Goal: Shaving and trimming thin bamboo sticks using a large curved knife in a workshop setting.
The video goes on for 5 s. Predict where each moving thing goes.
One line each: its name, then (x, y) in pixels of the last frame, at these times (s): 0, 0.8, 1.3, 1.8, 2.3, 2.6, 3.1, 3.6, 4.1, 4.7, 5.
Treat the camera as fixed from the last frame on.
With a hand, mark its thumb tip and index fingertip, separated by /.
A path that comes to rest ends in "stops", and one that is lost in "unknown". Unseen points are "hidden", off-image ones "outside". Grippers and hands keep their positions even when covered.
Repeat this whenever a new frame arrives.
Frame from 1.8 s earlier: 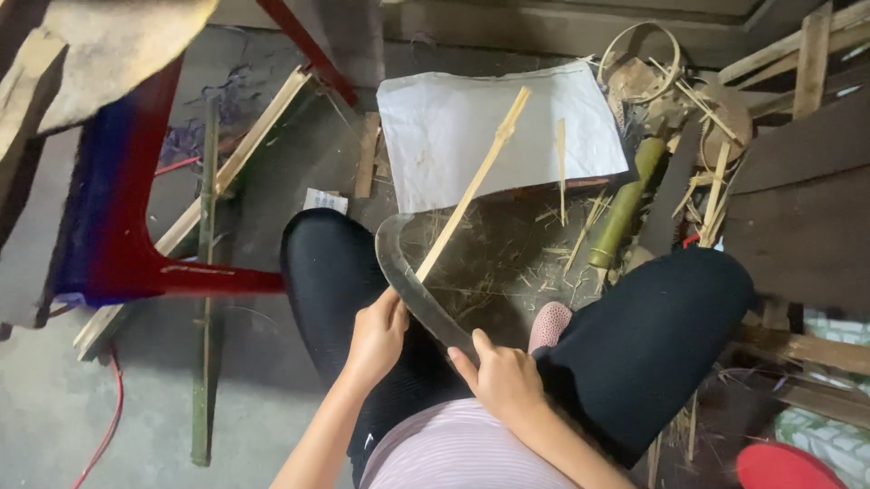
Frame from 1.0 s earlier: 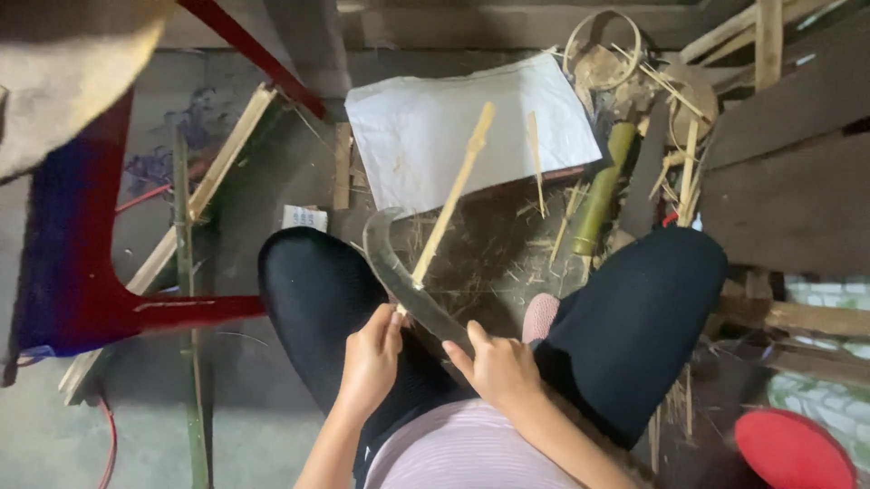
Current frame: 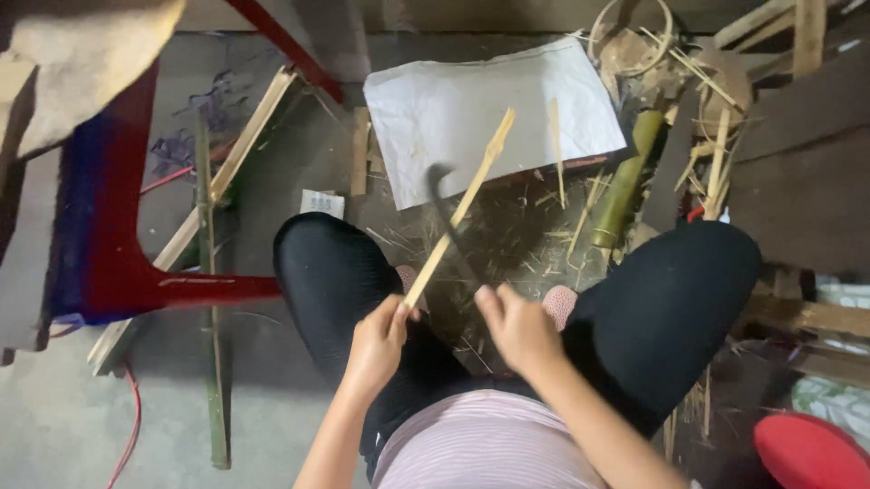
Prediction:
thin bamboo strip: (438, 253) (426, 212) (438, 232) (439, 224) (440, 236) (429, 250) (421, 249) (410, 248) (408, 235) (413, 253) (408, 279)
large curved knife: (469, 269) (433, 316) (440, 313) (449, 299) (438, 315) (459, 303) (424, 338) (609, 217) (501, 246) (430, 333) (475, 274)
left hand: (403, 309)/(415, 320) (393, 287)/(401, 274) (408, 305)/(411, 297) (399, 301)/(405, 305) (389, 307)/(395, 317) (376, 320)/(382, 324) (361, 329)/(365, 339) (369, 310)/(383, 314) (381, 309)/(394, 316) (365, 320)/(365, 359) (339, 348)/(331, 387)
right hand: (477, 296)/(494, 308) (458, 348)/(479, 330) (459, 339)/(481, 328) (465, 323)/(484, 323) (462, 326)/(481, 342) (474, 317)/(492, 327) (458, 340)/(478, 338) (630, 201)/(591, 247) (508, 259)/(515, 291) (446, 357)/(470, 340) (475, 301)/(494, 304)

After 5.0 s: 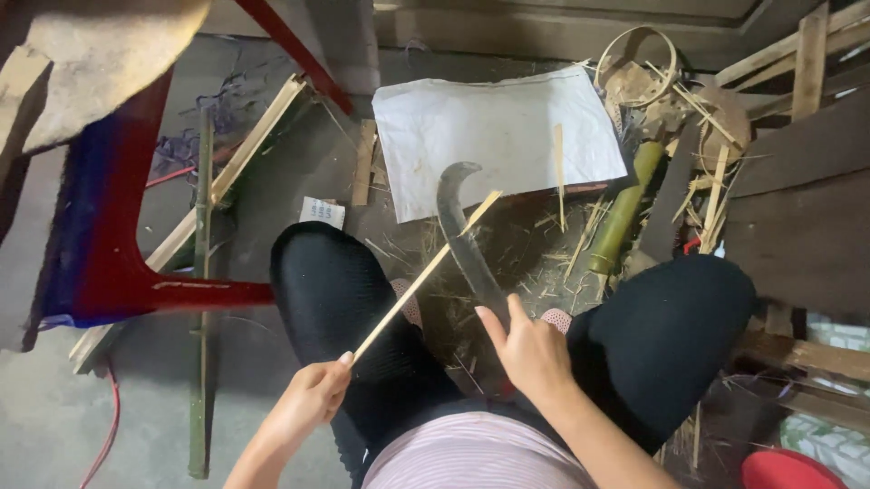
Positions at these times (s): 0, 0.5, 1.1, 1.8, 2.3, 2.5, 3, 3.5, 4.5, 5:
thin bamboo strip: (415, 285) (391, 295) (402, 263) (428, 283) (454, 286) (470, 278) (482, 278) (458, 221) (475, 194) (449, 166)
large curved knife: (485, 285) (488, 272) (484, 269) (490, 334) stops
left hand: (342, 351)/(332, 390) (300, 370)/(288, 409) (354, 332)/(354, 367) (409, 316)/(410, 308) (429, 319)/(426, 307) (437, 317)/(431, 294) (440, 330)/(439, 320) (453, 248)/(459, 243) (404, 243)/(366, 196) (441, 231)/(451, 222)
right hand: (482, 312)/(500, 315) (503, 301)/(512, 302) (482, 281)/(501, 310) (501, 249)/(491, 261) (535, 223)/(530, 225) (549, 216)/(545, 221) (569, 209)/(566, 219) (478, 261)/(470, 273) (476, 285)/(474, 298) (573, 314)/(589, 303)

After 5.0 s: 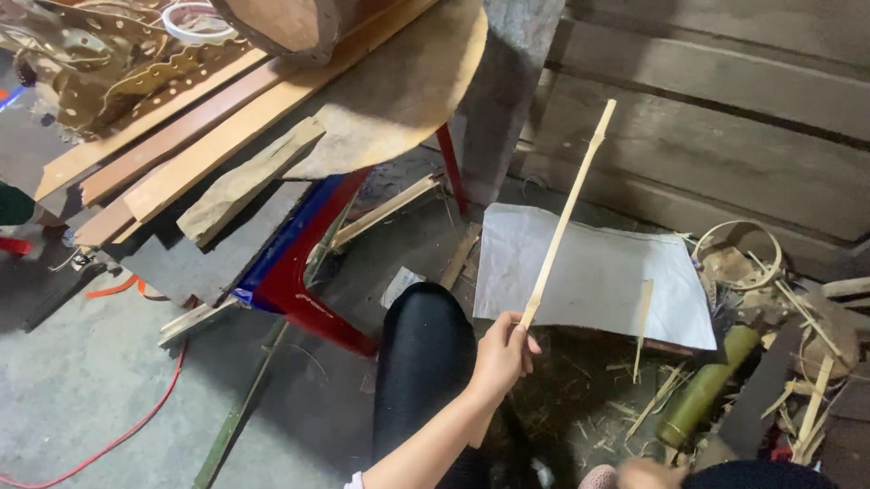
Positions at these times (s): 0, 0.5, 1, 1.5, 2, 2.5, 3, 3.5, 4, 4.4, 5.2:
thin bamboo strip: (544, 276) (536, 290) (549, 302) (523, 307) (508, 320) (520, 361) (511, 311) (543, 312) (628, 319) (677, 336) (694, 342)
large curved knife: (517, 437) (517, 437) (517, 437) (530, 426) (594, 429) (623, 445) (609, 448) (639, 449) (631, 445) (628, 437) (627, 436)
left hand: (520, 327)/(530, 323) (519, 341)/(522, 336) (523, 350)/(531, 349) (503, 347)/(510, 343) (493, 357)/(507, 336) (498, 380)/(508, 385) (510, 331)/(517, 360) (553, 325)/(568, 345) (623, 306)/(600, 261) (645, 258)/(648, 267) (652, 307)/(641, 300)
right hand: (621, 459)/(639, 456) outside (548, 420)/(559, 436) (522, 436)/(529, 439) (579, 466)/(574, 450) outside/(587, 459) (587, 468)/(571, 441) (612, 468)/(587, 445) (607, 469)/(597, 425) (604, 464)/(595, 432) (600, 472)/(588, 459)

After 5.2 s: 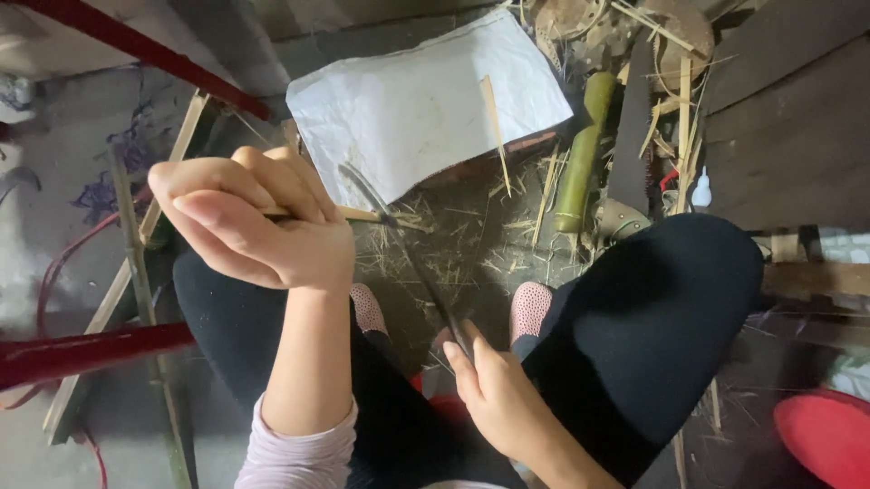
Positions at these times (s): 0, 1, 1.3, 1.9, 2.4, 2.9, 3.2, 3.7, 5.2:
thin bamboo strip: (351, 213) (327, 232) (322, 236) (327, 229) (324, 211) (335, 218) (340, 213) (344, 217) (310, 207)
large curved knife: (446, 315) (439, 327) (453, 337) (460, 335) (450, 335) (449, 345) (451, 333) (471, 312) (507, 292)
left hand: (189, 218)/(246, 194) (172, 237)/(251, 238) (183, 236)/(224, 222) (185, 230)/(179, 185) (148, 226)/(161, 191) (146, 234)/(175, 212) (161, 228)/(172, 200) (168, 234)/(191, 197) (247, 195)/(211, 99)
right hand: (451, 356)/(442, 346) (459, 380)/(459, 360) (464, 381)/(465, 366) (470, 376)/(471, 352) (470, 389)/(469, 371) (469, 396)/(476, 374) (466, 372)/(471, 346) (479, 365)/(471, 348) (510, 337)/(515, 277)

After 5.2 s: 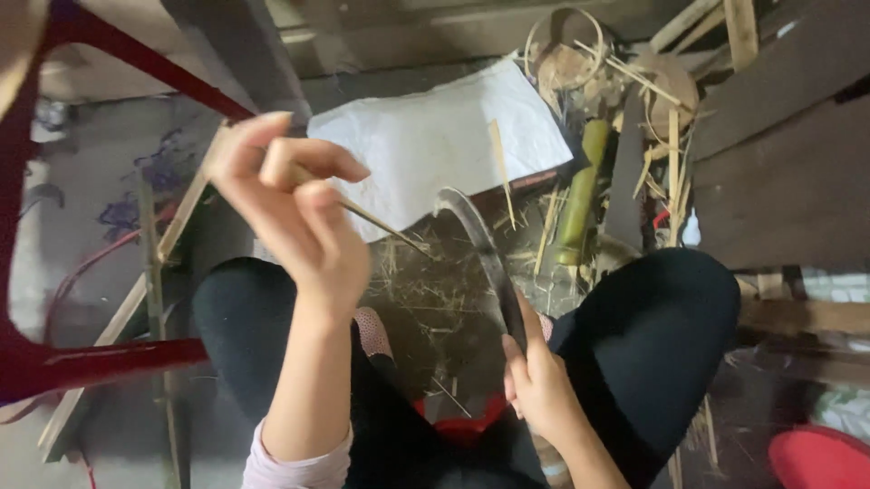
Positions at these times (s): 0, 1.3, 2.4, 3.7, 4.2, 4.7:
thin bamboo strip: (351, 206) (342, 189) (172, 249) (288, 268) (102, 246) (265, 236)
large curved knife: (508, 302) (375, 335) (443, 334) (400, 359) (400, 359) (413, 336)
left hand: (306, 191)/(277, 117) (361, 213)/(354, 185) outside outside (33, 225)/outside (279, 219)/(239, 237)
right hand: (510, 348)/(514, 291) (468, 365)/(474, 270) (455, 346)/(463, 318) (580, 212)/(583, 207) (437, 336)/(461, 291) (495, 317)/(496, 287)

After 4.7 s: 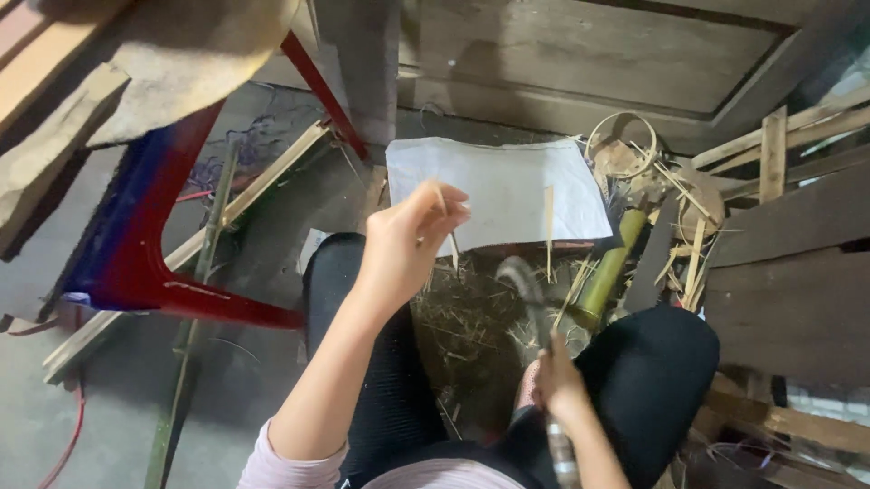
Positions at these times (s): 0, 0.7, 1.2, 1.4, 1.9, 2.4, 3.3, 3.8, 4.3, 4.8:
thin bamboo strip: (450, 231) (506, 211) (509, 212) (509, 214) (502, 226) (505, 224) (505, 233) (504, 234) (494, 239) (499, 240)
large curved knife: (542, 340) hidden (629, 237) (624, 241) (611, 245) (584, 250) (597, 257) (604, 267) (581, 285) (605, 283)
left hand: (460, 221)/(436, 226) (514, 233)/(513, 214) (513, 232)/(499, 223) (513, 232)/(502, 220) (505, 262)/(509, 214) (502, 251)/(488, 248) (500, 259)/(488, 258) (497, 261)/(491, 251) (489, 265)/(492, 249) (486, 283)/(476, 224)
right hand: (543, 356)/(545, 330) (565, 373)/(583, 292) (560, 378)/(578, 303) (558, 377)/(576, 306) (555, 378)/(576, 307) (560, 385)/(583, 314) (551, 380)/(576, 320) (551, 381)/(574, 319) (534, 384)/(553, 320) (546, 373)/(570, 315)

